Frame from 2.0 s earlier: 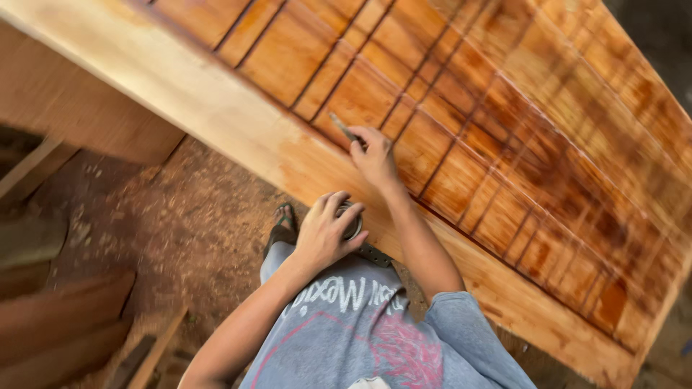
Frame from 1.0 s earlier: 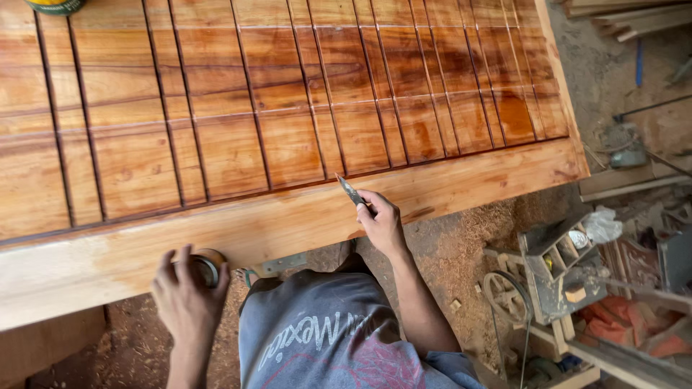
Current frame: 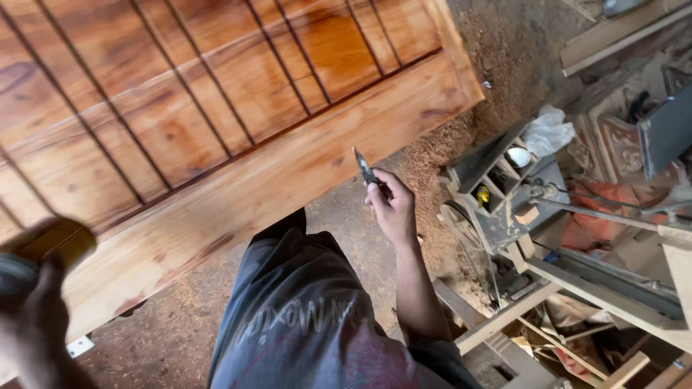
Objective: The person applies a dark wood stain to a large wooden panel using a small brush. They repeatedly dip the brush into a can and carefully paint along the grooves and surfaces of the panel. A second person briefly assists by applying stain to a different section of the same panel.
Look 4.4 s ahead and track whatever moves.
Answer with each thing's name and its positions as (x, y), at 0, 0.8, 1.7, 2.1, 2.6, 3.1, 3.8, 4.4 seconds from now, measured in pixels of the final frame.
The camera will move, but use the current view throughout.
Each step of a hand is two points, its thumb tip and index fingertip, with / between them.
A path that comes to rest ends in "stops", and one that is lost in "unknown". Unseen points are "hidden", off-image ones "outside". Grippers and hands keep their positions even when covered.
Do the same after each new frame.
small yellow-labelled tin can: (45, 255) (348, 75) (360, 96) (359, 94) (355, 91) (351, 96) (344, 92) outside
small dark-handled blade tool: (365, 170) (525, 95) (463, 10) (452, 10) (468, 25) outside outside outside
left hand: (55, 254)/outside (362, 86)/(336, 48) (362, 89)/(337, 87) (362, 88)/(339, 87) (358, 91)/(337, 86) (352, 95)/(333, 96) (342, 85)/(340, 101) outside
right hand: (371, 187)/(371, 174) (526, 110)/(530, 98) (478, 12)/(470, 7) (469, 10)/(460, 9) (480, 15)/(469, 14) outside outside outside

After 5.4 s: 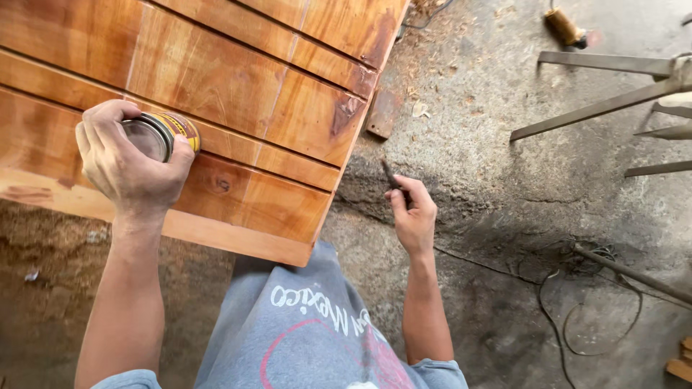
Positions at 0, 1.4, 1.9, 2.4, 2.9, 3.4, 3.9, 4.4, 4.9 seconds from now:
small yellow-labelled tin can: (162, 136) (252, 170) (246, 166) (232, 158) (235, 160) (286, 39) outside stops
small dark-handled blade tool: (393, 180) (617, 117) (542, 69) outside outside outside outside outside outside
left hand: (166, 141)/(133, 118) (257, 155)/(204, 166) (239, 157)/(204, 171) (241, 150)/(206, 165) (245, 150)/(209, 172) (307, 36)/(260, 46) outside stops
right hand: (394, 192)/(394, 177) (623, 136)/(618, 121) (554, 80)/(541, 59) outside outside outside outside outside outside

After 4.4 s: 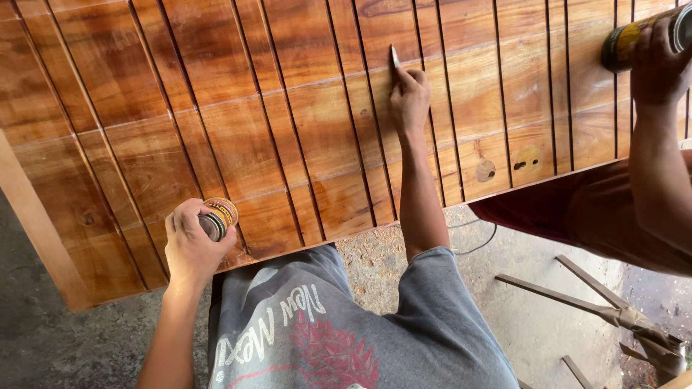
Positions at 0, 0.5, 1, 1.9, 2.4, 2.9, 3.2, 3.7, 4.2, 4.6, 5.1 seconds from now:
small yellow-labelled tin can: (216, 218) (217, 218) (216, 218) (217, 219) (215, 220) (215, 220) (216, 220) (217, 220) (216, 220) (215, 221) (201, 230)
small dark-handled blade tool: (396, 62) (400, 64) (401, 74) (374, 81) (377, 78) (375, 82) (373, 82) (375, 86) (335, 85) (338, 89) (333, 96)
left hand: (232, 229)/(205, 211) (232, 230)/(205, 210) (233, 229)/(205, 210) (232, 230)/(204, 212) (231, 229)/(203, 210) (231, 231)/(203, 212) (231, 231)/(203, 212) (232, 231)/(204, 211) (231, 230)/(202, 211) (230, 230)/(201, 211) (187, 280)/(160, 251)
right hand: (399, 84)/(395, 67) (401, 85)/(397, 74) (404, 89)/(403, 79) (379, 100)/(375, 87) (384, 98)/(380, 86) (387, 101)/(380, 87) (387, 100)/(381, 87) (383, 100)/(377, 86) (345, 110)/(339, 93) (345, 110)/(344, 90) (330, 113)/(326, 94)

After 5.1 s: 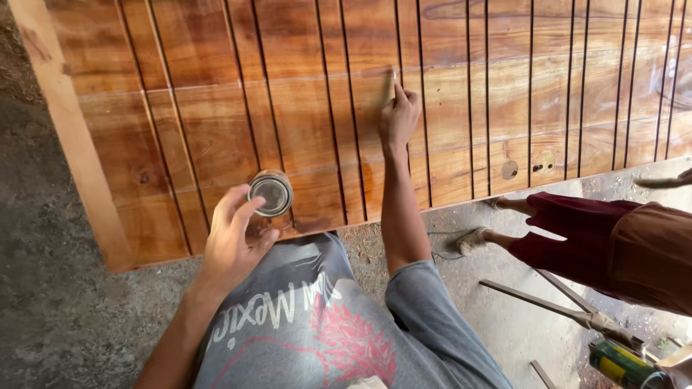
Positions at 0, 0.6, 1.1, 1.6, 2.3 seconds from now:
small dark-handled blade tool: (396, 82) (379, 136) (373, 189) (405, 223) (407, 236)
left hand: (276, 231)/(260, 198) outside (334, 293)/(353, 275) (296, 202)/(296, 174) (293, 203)/(294, 181)
right hand: (390, 98)/(388, 79) (397, 144)/(393, 142) (372, 209)/(375, 197) (401, 229)/(409, 214) (408, 252)/(413, 240)

